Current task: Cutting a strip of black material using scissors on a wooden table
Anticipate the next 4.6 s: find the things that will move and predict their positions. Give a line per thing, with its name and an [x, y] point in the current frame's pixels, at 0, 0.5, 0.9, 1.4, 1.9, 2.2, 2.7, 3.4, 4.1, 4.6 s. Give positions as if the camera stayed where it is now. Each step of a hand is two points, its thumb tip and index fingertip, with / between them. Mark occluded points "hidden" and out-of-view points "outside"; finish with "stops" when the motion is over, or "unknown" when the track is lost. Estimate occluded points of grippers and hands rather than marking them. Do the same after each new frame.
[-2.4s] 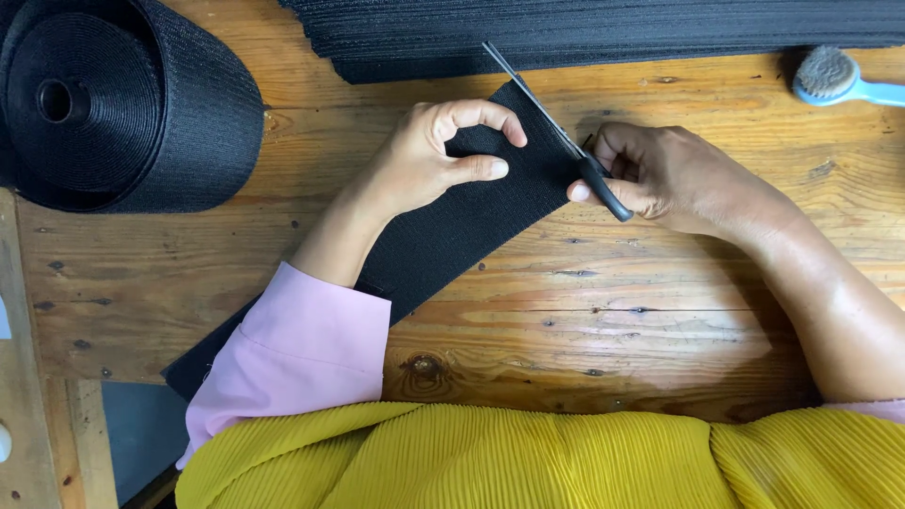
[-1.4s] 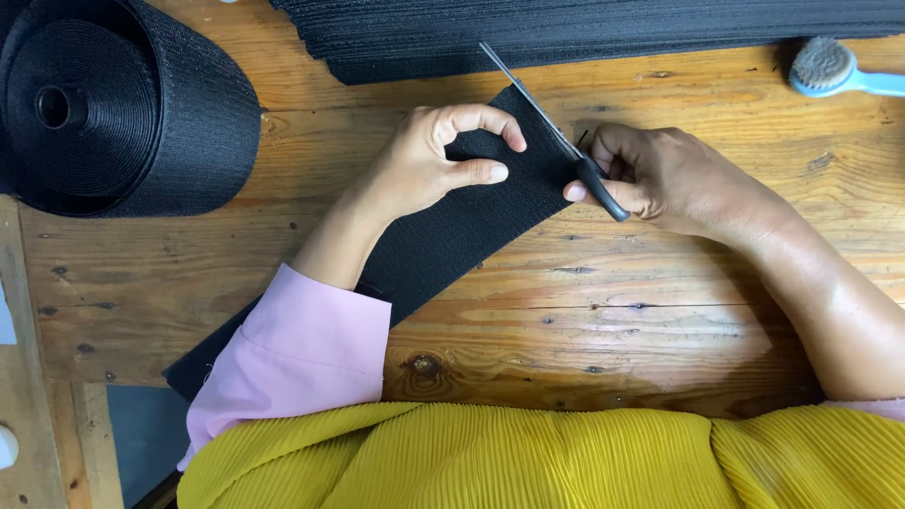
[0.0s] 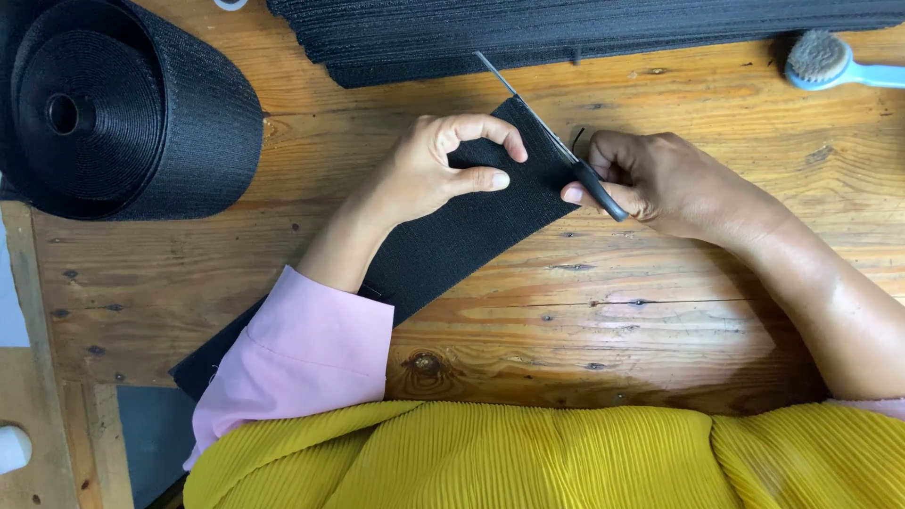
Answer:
black-handled scissors: [568, 156] [627, 124] [611, 112] [605, 116] [621, 117] [630, 133] [619, 184] [604, 190] stops
left hand: [506, 181]/[518, 157] [508, 177]/[518, 155] [510, 177]/[522, 155] [512, 179]/[524, 157] [508, 176]/[537, 141] [509, 176]/[538, 142] [507, 180]/[534, 146] stops
right hand: [566, 195]/[610, 188] [641, 173]/[670, 179] [630, 166]/[624, 172] [627, 161]/[621, 171] [642, 180]/[642, 173] [657, 177]/[651, 189] [659, 227]/[646, 243] [656, 244]/[637, 251] [605, 262]/[639, 219] [605, 270]/[659, 235]

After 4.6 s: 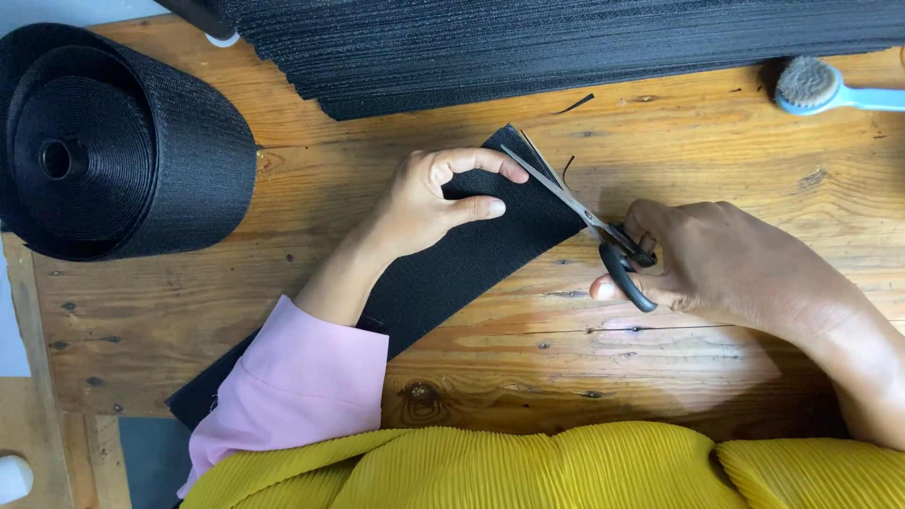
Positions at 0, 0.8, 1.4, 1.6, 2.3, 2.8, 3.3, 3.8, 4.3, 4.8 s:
black-handled scissors: [588, 219] [583, 215] [600, 215] [632, 209] [617, 210] [604, 220] [587, 212] [585, 212] stops
right hand: [597, 297]/[651, 260] [588, 298]/[646, 258] [612, 300]/[642, 255] [674, 263]/[657, 267] [652, 255]/[647, 279] [648, 265]/[633, 280] [600, 297]/[633, 254] [590, 296]/[646, 257] [590, 292]/[644, 248] [588, 287]/[632, 241]

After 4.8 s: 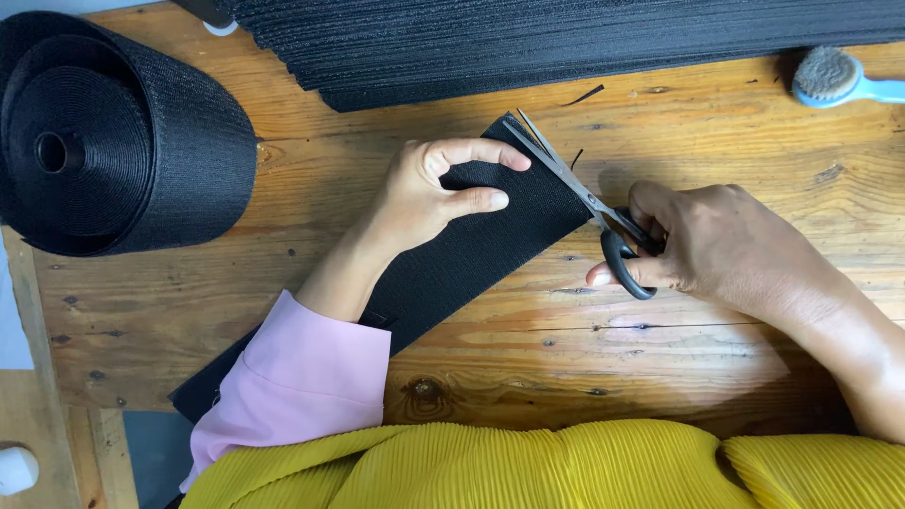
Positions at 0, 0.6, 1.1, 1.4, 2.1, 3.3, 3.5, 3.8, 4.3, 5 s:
black-handled scissors: [591, 201] [589, 201] [586, 199] [586, 199] [585, 195] [581, 190] [579, 189] [579, 190] [583, 189] [627, 159]
right hand: [595, 285]/[641, 237] [593, 288]/[646, 232] [592, 280]/[629, 212] [589, 277]/[634, 223] [594, 259]/[645, 224] [583, 262]/[597, 184] [585, 259]/[607, 197] [588, 252]/[625, 219] [587, 248]/[632, 226] [661, 209]/[660, 225]

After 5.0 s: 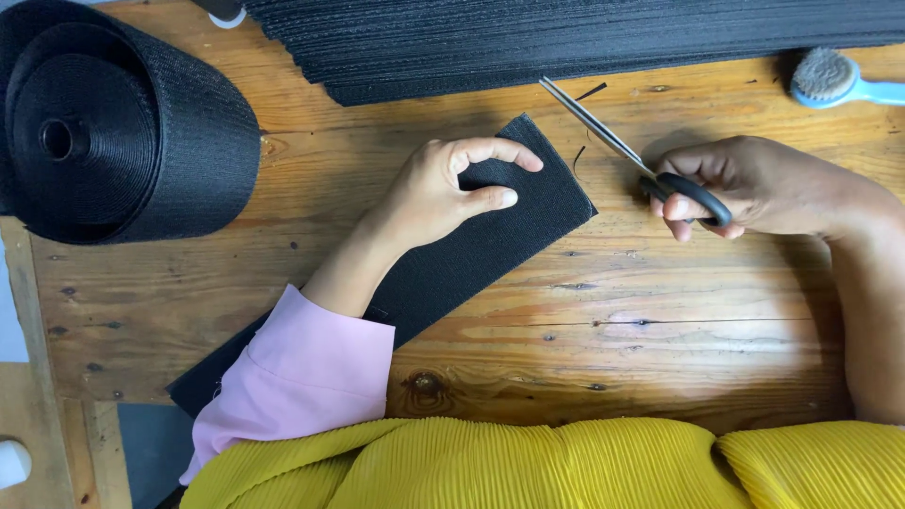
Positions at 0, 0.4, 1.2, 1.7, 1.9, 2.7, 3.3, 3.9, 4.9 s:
black-handled scissors: [629, 156] [627, 158] [605, 209] [601, 207] [598, 206] [592, 201] [595, 203] [593, 197] [594, 195]
right hand: [662, 206]/[661, 221] [675, 199]/[662, 222] [621, 292]/[659, 234] [616, 291]/[655, 229] [612, 288]/[650, 229] [599, 280]/[647, 226] [604, 283]/[658, 225] [598, 282]/[659, 226] [598, 274]/[655, 226]

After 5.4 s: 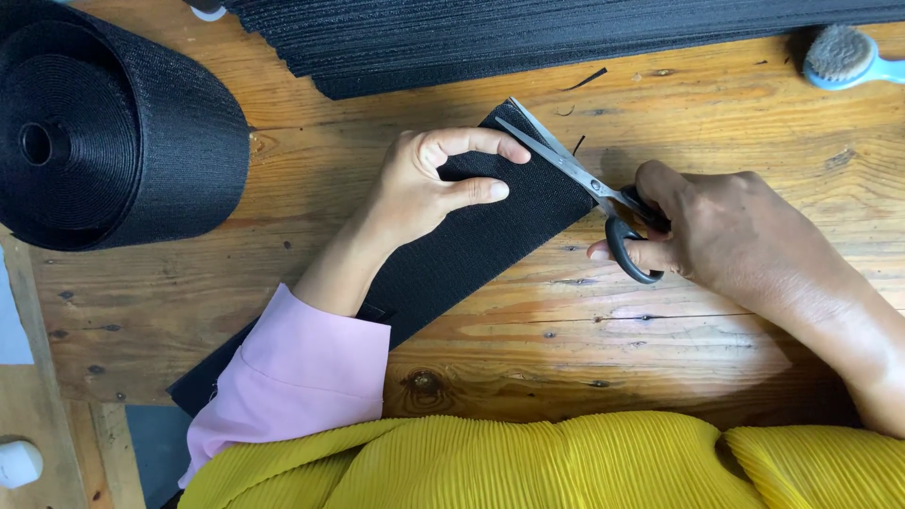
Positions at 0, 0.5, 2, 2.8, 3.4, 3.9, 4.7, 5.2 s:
black-handled scissors: [595, 185] [595, 185] [591, 182] [620, 157] [639, 135] [638, 139] [620, 118] [604, 130]
left hand: [507, 191]/[520, 157] [507, 191]/[520, 157] [508, 191]/[519, 160] [511, 195]/[521, 170] [505, 196]/[529, 163] [505, 197]/[527, 176] [510, 195]/[507, 198] [512, 195]/[500, 188]
right hand: [599, 262]/[658, 216] [602, 259]/[654, 210] [600, 245]/[653, 207] [630, 219]/[648, 213] [648, 187]/[680, 191] [653, 186]/[663, 199] [631, 206]/[583, 170] [602, 211]/[568, 173]

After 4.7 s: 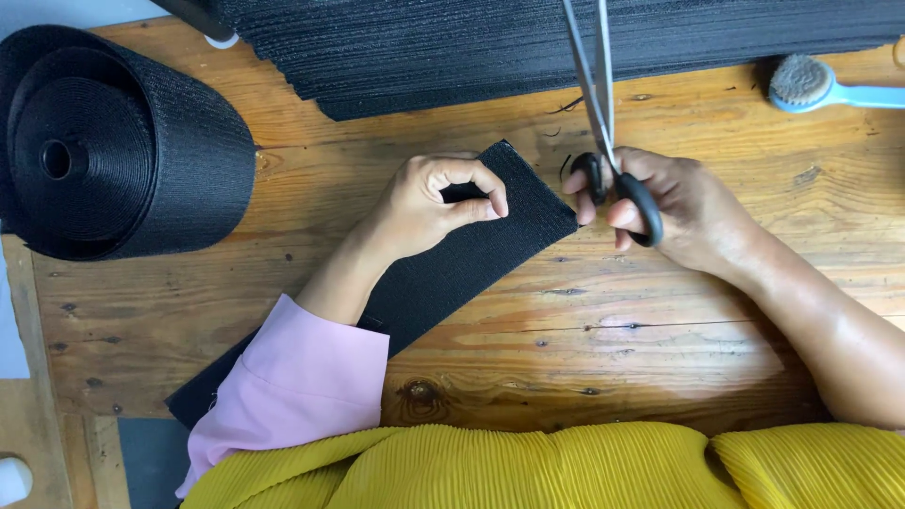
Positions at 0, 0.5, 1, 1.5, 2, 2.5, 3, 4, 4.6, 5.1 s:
black-handled scissors: [602, 137] [589, 148] [601, 143] [595, 149] [592, 154] [591, 151] [613, 154] [582, 210] stops
left hand: [503, 209]/[500, 211] [505, 208]/[493, 202] [504, 210]/[506, 183] [501, 205]/[494, 219] [501, 206]/[486, 150] [501, 210]/[525, 180] [499, 210]/[527, 169] [503, 211]/[519, 181] stops
right hand: [614, 217]/[570, 185] [589, 223]/[557, 188] [616, 213]/[564, 195] [610, 223]/[564, 206] [586, 228]/[580, 196] [587, 219]/[588, 195] [635, 217]/[636, 210] [597, 278]/[620, 226] [592, 280]/[634, 232] [586, 277]/[633, 235]

